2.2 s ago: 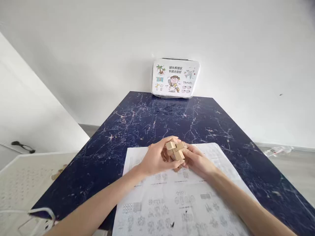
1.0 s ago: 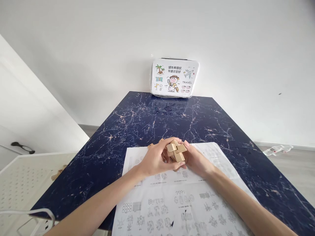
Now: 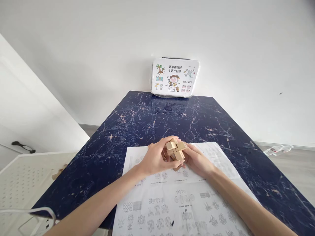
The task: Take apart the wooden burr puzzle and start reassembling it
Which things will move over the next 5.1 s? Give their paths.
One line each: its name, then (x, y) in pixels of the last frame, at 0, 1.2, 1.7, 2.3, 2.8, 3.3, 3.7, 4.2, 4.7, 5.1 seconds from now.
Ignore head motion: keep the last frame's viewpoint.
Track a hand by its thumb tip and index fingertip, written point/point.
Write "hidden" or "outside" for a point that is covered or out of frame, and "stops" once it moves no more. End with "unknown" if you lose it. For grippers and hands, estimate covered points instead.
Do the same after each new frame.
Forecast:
wooden burr puzzle: (175, 150) (176, 151) (177, 151) (177, 151) (176, 153) (176, 153) (177, 154) (172, 146) (169, 143) (169, 142)
left hand: (181, 162)/(181, 141) (180, 164)/(181, 142) (181, 164)/(182, 142) (184, 167)/(184, 145) (184, 166)/(183, 147) (181, 167)/(183, 145) (184, 169)/(185, 150) (178, 158)/(178, 137) (176, 144)/(174, 137) (176, 144)/(175, 140)
right hand: (180, 144)/(175, 152) (183, 141)/(171, 151) (184, 140)/(170, 149) (185, 145)/(169, 154) (184, 148)/(170, 147) (182, 148)/(169, 150) (182, 148)/(171, 155) (182, 143)/(173, 150) (177, 143)/(175, 144) (177, 144)/(176, 146)

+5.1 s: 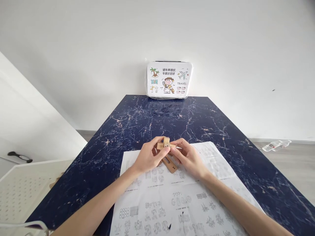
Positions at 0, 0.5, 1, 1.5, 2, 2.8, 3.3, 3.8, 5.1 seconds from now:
wooden burr puzzle: (164, 145) (164, 145) (163, 141) (160, 140) (162, 143) (167, 149) (164, 149) (169, 153) (169, 156)
notched wooden puzzle piece: hidden hidden (169, 149) (174, 152) (178, 166) (176, 170) stops
left hand: (170, 147)/(170, 143) (170, 148)/(170, 143) (165, 141)/(167, 135) (157, 133)/(162, 139) (160, 135)/(156, 147) (166, 141)/(159, 152) (163, 140)/(162, 151) (167, 146)/(167, 151) (168, 148)/(167, 151)
right hand: (172, 147)/(171, 148) (172, 149)/(173, 150) (169, 153)/(169, 151) (178, 141)/(174, 147) (171, 149)/(171, 154) (174, 149)/(176, 153) (174, 147)/(172, 146) (167, 155)/(166, 152) (169, 155)/(169, 160)

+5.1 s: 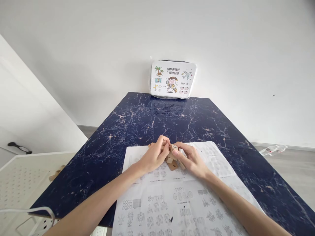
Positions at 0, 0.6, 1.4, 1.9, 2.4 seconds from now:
left hand: (171, 144)/(170, 147) (168, 139)/(170, 148) (170, 151)/(174, 153) (169, 146)/(167, 152) (170, 145)/(169, 149)
right hand: (173, 150)/(172, 156) (174, 150)/(169, 148) (173, 146)/(178, 153) (177, 139)/(181, 151) (174, 142)/(174, 149)

